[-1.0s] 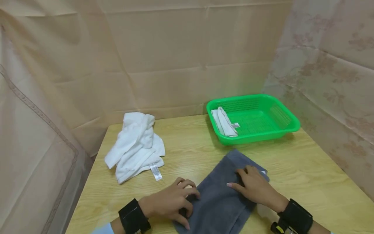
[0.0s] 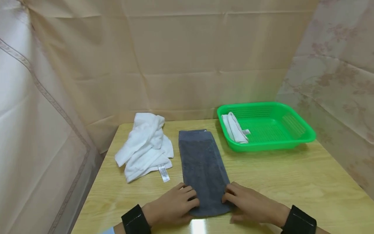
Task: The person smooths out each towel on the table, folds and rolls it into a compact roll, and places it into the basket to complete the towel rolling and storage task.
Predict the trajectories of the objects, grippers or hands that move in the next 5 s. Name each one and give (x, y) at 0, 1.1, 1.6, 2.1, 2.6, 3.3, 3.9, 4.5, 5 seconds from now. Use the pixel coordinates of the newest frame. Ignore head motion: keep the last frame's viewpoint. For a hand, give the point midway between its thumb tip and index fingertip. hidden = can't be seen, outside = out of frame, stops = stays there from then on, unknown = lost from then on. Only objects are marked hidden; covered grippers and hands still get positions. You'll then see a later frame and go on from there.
left hand: (198, 211) (193, 195) (194, 201) (195, 189) (195, 192) (195, 183) (194, 189) (191, 179) (191, 182)
right hand: (225, 210) (226, 193) (225, 199) (224, 187) (221, 192) (222, 182) (220, 188) (220, 178) (217, 175)

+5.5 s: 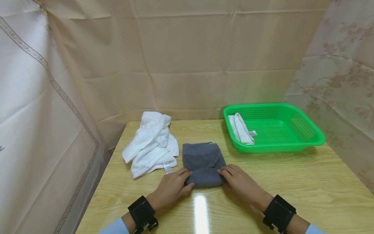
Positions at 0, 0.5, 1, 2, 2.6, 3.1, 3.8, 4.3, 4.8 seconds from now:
dark gray towel: (204, 165) (206, 169) (204, 168) (204, 171) (205, 175) (207, 182) (204, 175) (204, 171) (205, 155)
left hand: (194, 179) (194, 174) (193, 176) (194, 172) (193, 174) (198, 173) (199, 176) (195, 173) (197, 151)
right hand: (221, 177) (221, 175) (218, 177) (217, 177) (218, 177) (218, 174) (209, 176) (212, 171) (218, 155)

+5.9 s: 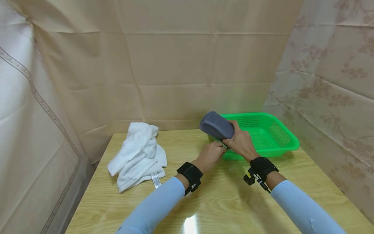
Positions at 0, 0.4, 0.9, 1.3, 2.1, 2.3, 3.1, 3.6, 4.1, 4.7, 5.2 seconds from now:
dark gray towel: (217, 125) (220, 126) (225, 124) (231, 122) (240, 121) (242, 122) (247, 124) (248, 125) (248, 127) (247, 129) (244, 131)
right hand: (227, 130) (230, 129) (235, 128) (241, 127) (249, 125) (251, 125) (256, 128) (257, 129) (257, 130) (256, 132) (254, 135)

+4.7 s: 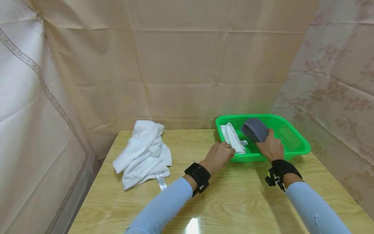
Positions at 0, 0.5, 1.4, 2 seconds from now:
dark gray towel: (255, 131) (252, 133) (244, 134) (243, 134)
left hand: (234, 156) (233, 155) (232, 156) (150, 146)
right hand: (265, 134) (262, 138) (249, 147) (243, 135)

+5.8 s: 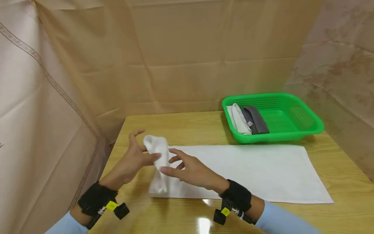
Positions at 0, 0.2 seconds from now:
left hand: (151, 142) (178, 137)
right hand: (168, 159) (183, 153)

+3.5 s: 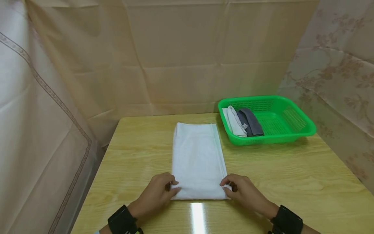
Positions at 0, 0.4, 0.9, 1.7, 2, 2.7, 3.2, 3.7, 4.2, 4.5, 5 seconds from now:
large white towel: (199, 162) (199, 161) (199, 160) (197, 158) (198, 157) stops
left hand: (180, 188) (182, 186) (182, 189) (179, 178) (182, 179) (180, 172) (180, 167) (179, 163) (180, 169) (179, 171) (177, 166)
right hand: (223, 188) (222, 190) (220, 190) (219, 167) (218, 172) (218, 173) (218, 168) (218, 164) (217, 162) (212, 165) (213, 163)

